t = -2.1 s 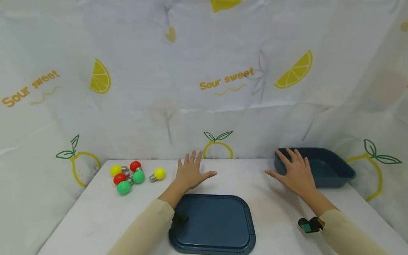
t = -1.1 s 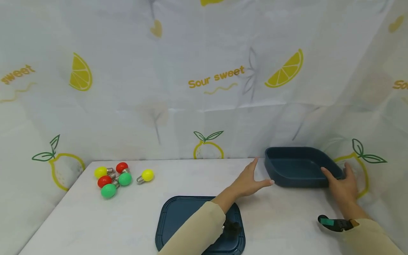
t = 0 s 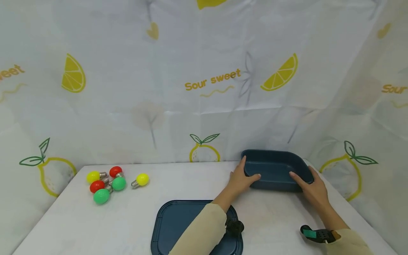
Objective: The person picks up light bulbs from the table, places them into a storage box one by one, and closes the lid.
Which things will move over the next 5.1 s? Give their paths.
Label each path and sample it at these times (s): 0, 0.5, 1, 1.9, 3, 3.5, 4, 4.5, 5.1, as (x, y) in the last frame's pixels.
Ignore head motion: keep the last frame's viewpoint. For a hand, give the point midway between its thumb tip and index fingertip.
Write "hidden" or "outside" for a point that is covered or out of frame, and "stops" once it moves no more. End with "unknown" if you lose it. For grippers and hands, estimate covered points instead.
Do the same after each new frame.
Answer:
dark blue storage box: (276, 170) (252, 169) (229, 169) (197, 169) stops
yellow light bulb: (141, 181) (141, 181) (141, 181) (141, 181) (141, 181) (141, 181) (142, 174) (142, 167) (152, 163)
left hand: (258, 165) (234, 164) (211, 166) (177, 167) (153, 162) (152, 173) (154, 171) (154, 164) (162, 161)
right hand: (309, 170) (283, 170) unknown

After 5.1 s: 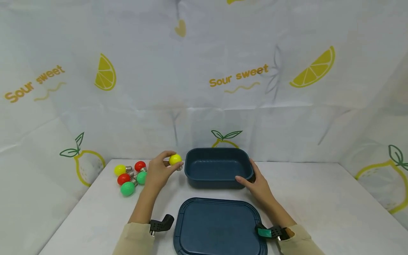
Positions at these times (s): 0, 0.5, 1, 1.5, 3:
yellow light bulb: (175, 160) (192, 157) (200, 154) (207, 157) (207, 161)
left hand: (183, 159) (200, 156) (209, 154) (216, 157) (211, 154)

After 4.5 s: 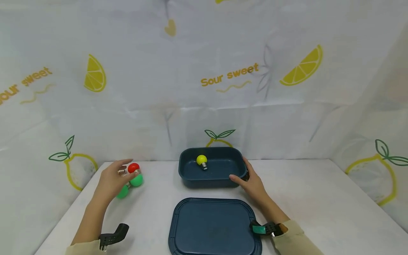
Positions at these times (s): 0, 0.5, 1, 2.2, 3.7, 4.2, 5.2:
green light bulb: (136, 180) (136, 179) (137, 179) (141, 176) (197, 153) (214, 154) (210, 161)
left hand: (139, 167) (142, 178) (145, 179) (149, 177) (206, 154) (222, 154) (218, 163)

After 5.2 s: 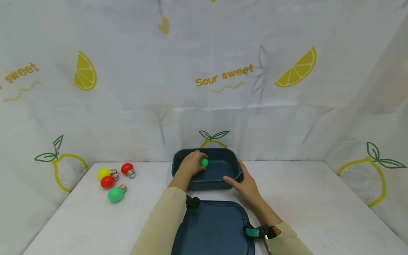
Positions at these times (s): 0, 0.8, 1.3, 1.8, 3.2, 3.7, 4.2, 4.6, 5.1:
green light bulb: (116, 194) (116, 194) (116, 194) (116, 194) (120, 194) (119, 194) (119, 193) (129, 187) (172, 166)
left hand: (212, 164) (197, 153) (160, 156) (126, 182) (130, 193) (129, 194) (128, 193) (139, 186) (183, 167)

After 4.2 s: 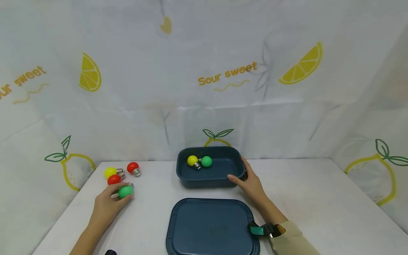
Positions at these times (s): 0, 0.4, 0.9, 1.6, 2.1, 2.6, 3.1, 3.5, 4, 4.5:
green light bulb: (125, 191) (135, 186) (176, 165) (198, 167) stops
left hand: (134, 191) (144, 184) (187, 166) (209, 169) (210, 170) (211, 170) (207, 164) (186, 162) (159, 162) (130, 164)

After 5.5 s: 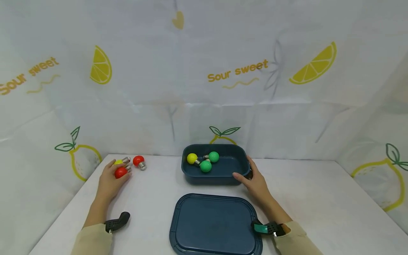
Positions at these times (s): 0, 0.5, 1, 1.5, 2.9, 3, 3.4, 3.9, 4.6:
red light bulb: (122, 171) (121, 168) (123, 165) (136, 162) (191, 158) (193, 156) (200, 150) (206, 155) (206, 159)
left hand: (130, 170) (130, 166) (133, 162) (146, 159) (202, 155) (204, 154) (210, 148) (212, 149) (212, 152)

